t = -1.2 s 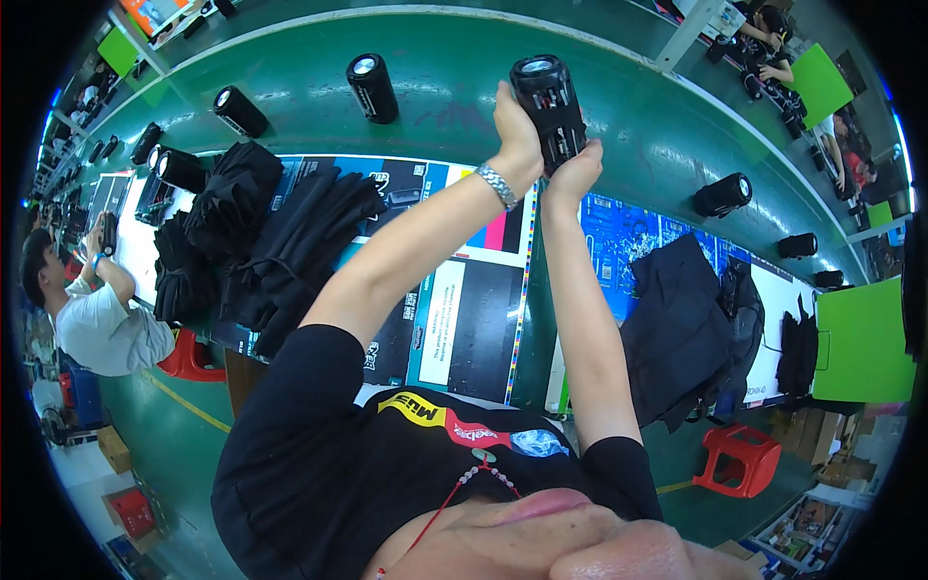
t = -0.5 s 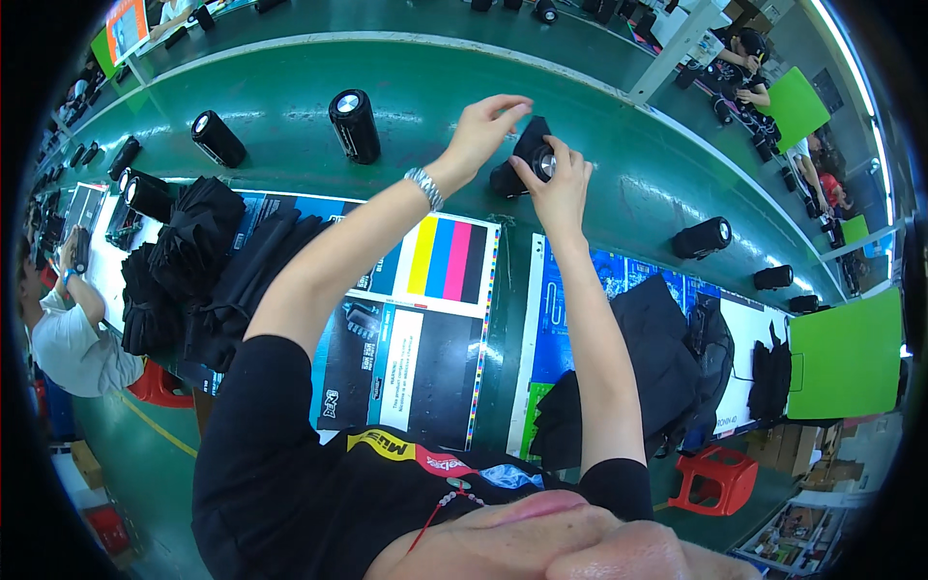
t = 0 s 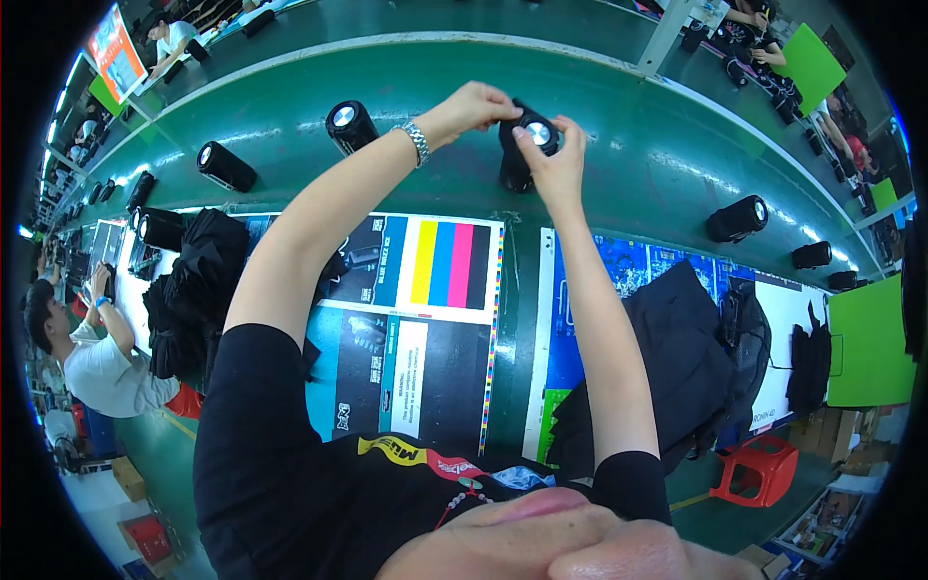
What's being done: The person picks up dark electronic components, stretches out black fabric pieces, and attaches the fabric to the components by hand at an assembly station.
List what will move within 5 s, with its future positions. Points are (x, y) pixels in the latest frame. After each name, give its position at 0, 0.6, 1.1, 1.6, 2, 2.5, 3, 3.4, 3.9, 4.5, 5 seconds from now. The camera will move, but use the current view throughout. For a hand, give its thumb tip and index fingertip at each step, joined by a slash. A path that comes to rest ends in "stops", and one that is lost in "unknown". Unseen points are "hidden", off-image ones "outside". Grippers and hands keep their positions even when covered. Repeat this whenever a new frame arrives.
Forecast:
black cylindrical speaker: (523, 154) (544, 158) (561, 161) (596, 174) stops
black cylindrical speaker: (352, 129) (352, 129) (352, 129) (352, 129) (352, 129) (352, 129) (352, 129) (352, 129) (352, 129) (352, 129) (516, 162)
black fabric piece: (523, 115) (560, 109) hidden hidden hidden hidden hidden hidden hidden hidden hidden
black fabric piece: hidden hidden hidden hidden (273, 237) (300, 271) (327, 266) (409, 256) (483, 191) (515, 134) (529, 139)
folded black fabric strip: hidden hidden hidden hidden hidden (307, 222) (422, 286) (463, 321) (541, 242) (551, 185) (559, 197)
left hand: (521, 114)/(512, 123) (507, 63)/(519, 68) (524, 120)/(555, 140) (399, 207)/(383, 176) (262, 251)/(255, 241) (270, 252)/(288, 241) (312, 233)/(341, 208) (405, 218)/(424, 211) (458, 169)/(469, 166) (496, 109)/(502, 121) (526, 119)/(532, 131)
right hand: (515, 132)/(551, 127) (634, 107)/(595, 107) (580, 127)/(564, 130) (666, 160)/(643, 161) (443, 203)/(440, 202) (311, 234)/(308, 216) (413, 215)/(422, 220) (452, 255)/(449, 244) (516, 164)/(517, 158) (539, 124)/(541, 129) (544, 133)/(550, 139)

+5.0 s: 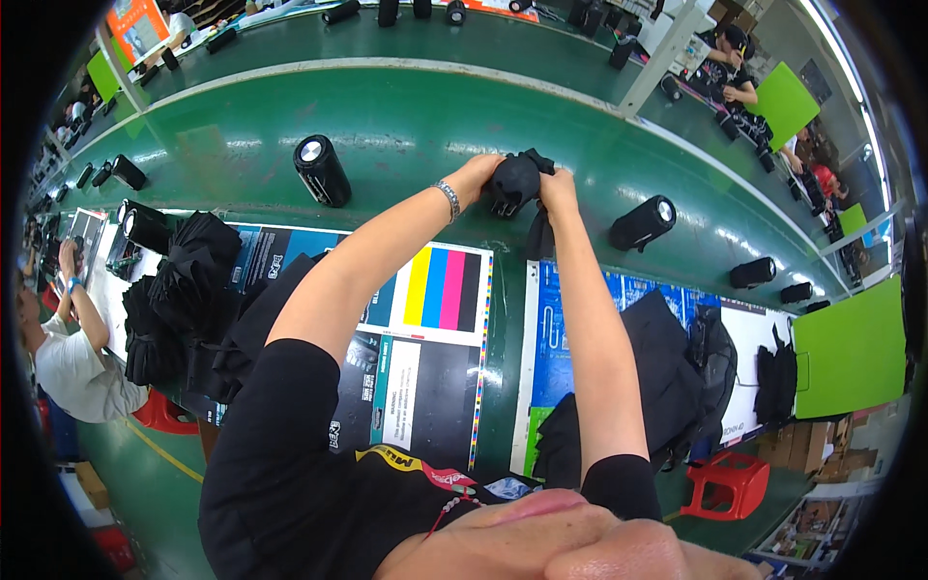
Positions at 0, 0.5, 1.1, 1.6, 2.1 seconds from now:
black cylindrical speaker: (509, 194) (530, 187) (540, 174) (544, 210) (558, 201)
black fabric piece: (518, 173) hidden hidden (577, 165) (524, 184)
folded black fabric strip: (541, 229) (549, 246) (528, 267) (565, 253) (560, 239)
left hand: (518, 154)/(522, 165) (509, 170)/(505, 169) (500, 118)/(557, 131) (474, 156)/(495, 164) (549, 158)/(538, 169)
right hand: (532, 168)/(536, 174) (542, 188)/(548, 190) (571, 186)/(551, 191) (566, 172)/(594, 174) (552, 178)/(567, 174)

